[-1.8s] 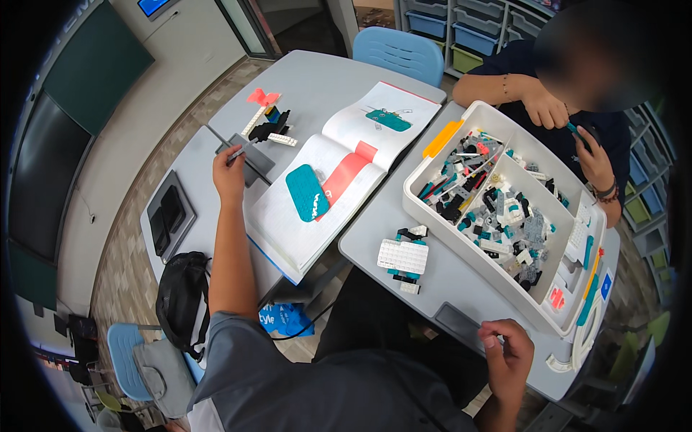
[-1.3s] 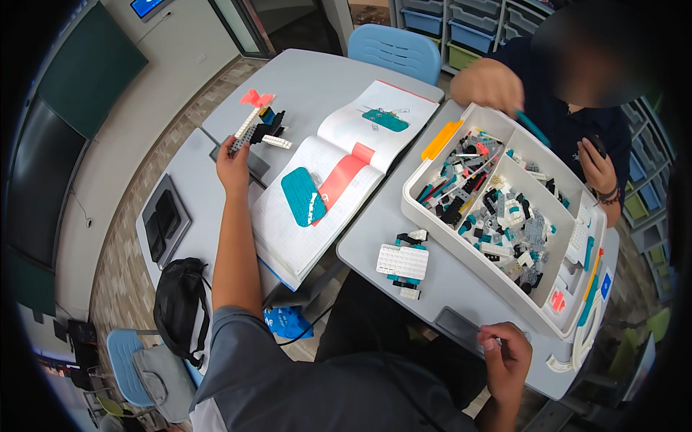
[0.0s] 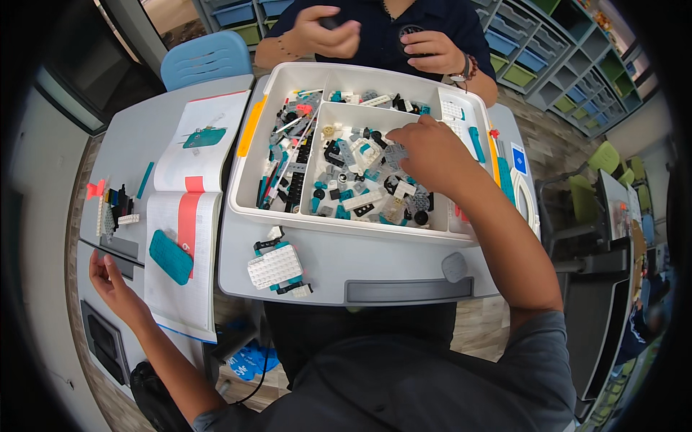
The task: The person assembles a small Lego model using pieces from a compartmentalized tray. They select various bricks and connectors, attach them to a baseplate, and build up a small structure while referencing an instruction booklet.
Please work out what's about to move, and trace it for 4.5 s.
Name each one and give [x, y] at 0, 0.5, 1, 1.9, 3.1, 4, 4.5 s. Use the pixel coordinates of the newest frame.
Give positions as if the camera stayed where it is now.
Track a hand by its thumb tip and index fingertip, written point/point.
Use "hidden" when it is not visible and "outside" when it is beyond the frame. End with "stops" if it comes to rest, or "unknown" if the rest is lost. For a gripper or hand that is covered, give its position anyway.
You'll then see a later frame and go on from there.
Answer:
gray rounded square plate: [397, 154] [420, 133] [406, 163] hidden hidden hidden hidden
long white Lego plate: [362, 200] [362, 200] [362, 200] [383, 144] [288, 289] stops
white and black Lego assembly: [363, 154] [363, 154] [363, 154] [363, 154] hidden [383, 124] [336, 150]
left hand: [105, 259]/[96, 251] [123, 260]/[113, 250] [204, 249]/[197, 239] [213, 256]/[213, 248] [290, 303]/[280, 283] [292, 297]/[283, 279] [296, 302]/[286, 282]
right hand: [405, 158]/[394, 146] [418, 142]/[422, 137] [407, 168]/[408, 161] [400, 166]/[405, 154] [375, 160]/[373, 153] [383, 135]/[387, 118] [336, 160]/[339, 141]

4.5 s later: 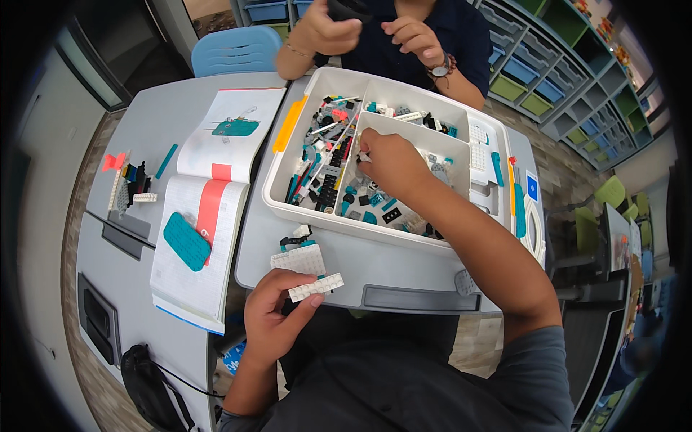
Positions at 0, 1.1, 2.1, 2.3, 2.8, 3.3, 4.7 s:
long white Lego plate: [316, 287] [365, 292] [354, 320] [354, 321] [350, 320] [345, 319] [326, 345]
white and black Lego assembly: [364, 158] [369, 264] [391, 266] [386, 266] [386, 268] [373, 253] [383, 314]
left hand: [317, 299]/[310, 279] [353, 265]/[373, 259] [378, 293]/[383, 271] [378, 296]/[380, 277] [377, 294]/[379, 279] [369, 278]/[376, 275] [373, 318]/[373, 322]
right hand: [365, 167]/[370, 150] [390, 289]/[390, 277] [407, 264]/[399, 236] [400, 253]/[388, 238] [404, 254]/[389, 238] [388, 279]/[385, 262] [386, 335]/[367, 305]

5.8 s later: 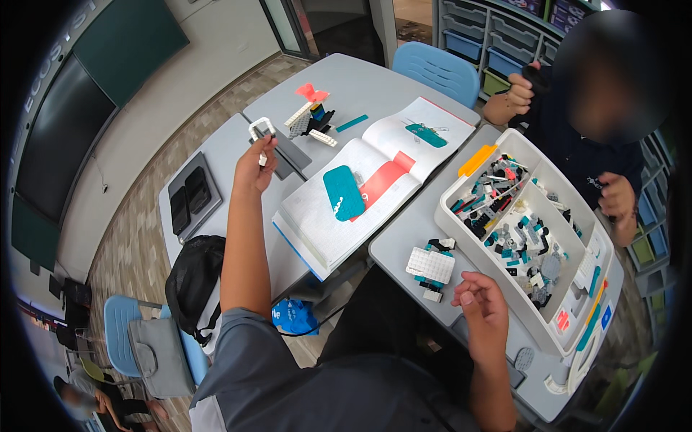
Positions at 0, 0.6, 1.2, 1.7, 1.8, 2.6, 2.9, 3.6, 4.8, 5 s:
long white Lego plate: [263, 158] [268, 136] [278, 134] [279, 135] [280, 135] [284, 137] [284, 141] [280, 130] hidden hidden
white and black Lego assembly: [262, 130] [279, 113] [291, 113] [292, 115] [294, 115] [295, 114] [296, 114] [298, 108] hidden hidden
left hand: [267, 133]/[273, 140] [273, 115]/[276, 121] [282, 115]/[286, 120] [285, 115]/[285, 124] [286, 115]/[286, 125] [286, 113]/[290, 122] [284, 113]/[290, 127] [287, 111]/[291, 113] [582, 377]/[566, 426] [591, 355]/[581, 402]
right hand: [463, 294]/[463, 275] [452, 304]/[453, 290] [433, 314]/[434, 301] [431, 316]/[432, 303] [431, 316]/[432, 303] [430, 316]/[431, 303] [429, 315]/[430, 303] [428, 312]/[424, 301] [438, 298]/[435, 289] [461, 319]/[463, 303]

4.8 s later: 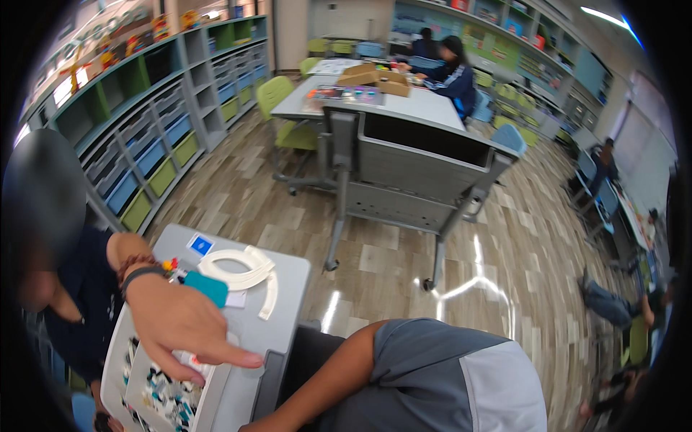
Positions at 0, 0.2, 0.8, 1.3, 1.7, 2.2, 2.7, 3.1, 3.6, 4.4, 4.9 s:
left hand: [202, 388]/[252, 373] [183, 385]/[221, 372] [251, 338]/[265, 322] [285, 319]/[285, 304] [264, 316]/[261, 306] [197, 362]/[195, 356] outside outside outside unknown
right hand: outside outside [257, 426]/[249, 418] [268, 427]/[261, 418] [266, 429]/[260, 420] outside outside outside [261, 426]/[256, 425] [250, 407]/[249, 407] [250, 405]/[250, 405]

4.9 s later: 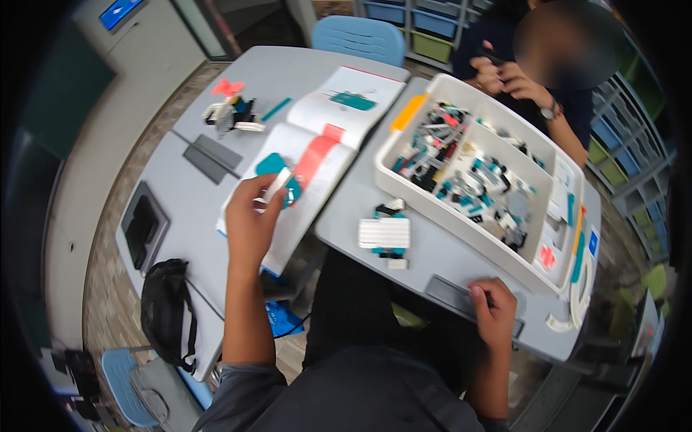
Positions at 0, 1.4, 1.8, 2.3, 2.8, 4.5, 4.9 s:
long white Lego plate: [277, 185] hidden hidden hidden hidden hidden [325, 206]
left hand: [278, 191]/[270, 178] [261, 175]/[255, 162] [370, 174]/[366, 159] [388, 175]/[386, 161] [389, 175]/[386, 162] [345, 177]/[342, 162] [333, 195]/[332, 187]
right hand: [474, 289]/[473, 287] [520, 305]/[520, 302] [509, 307]/[510, 308] [507, 303]/[509, 304] [507, 301]/[508, 302] [514, 286]/[516, 286] [524, 302]/[527, 300]

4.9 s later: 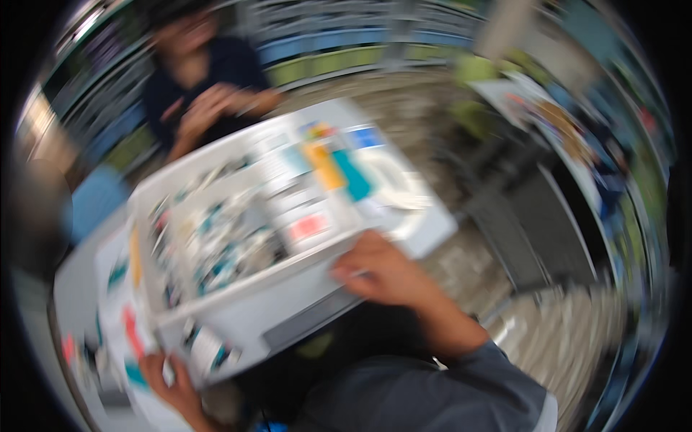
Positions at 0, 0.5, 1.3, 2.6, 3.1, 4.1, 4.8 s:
gray rounded square plate: hidden hidden hidden [245, 220] [256, 217] [327, 275] [322, 274]
long white Lego plate: [169, 373] [172, 381] [179, 394] [117, 374] stops
left hand: [169, 355]/[161, 354] [180, 350]/[173, 350] [181, 376]/[175, 375] [254, 333]/[249, 320] [263, 340]/[262, 318] [287, 359]/[273, 379] [270, 371]/[253, 373]
right hand: [338, 274]/[338, 269] [305, 272]/[306, 267] [323, 290]/[323, 285] [335, 223]/[330, 210] [271, 211]/[265, 209] [340, 269]/[321, 255] [275, 219]/[265, 215]

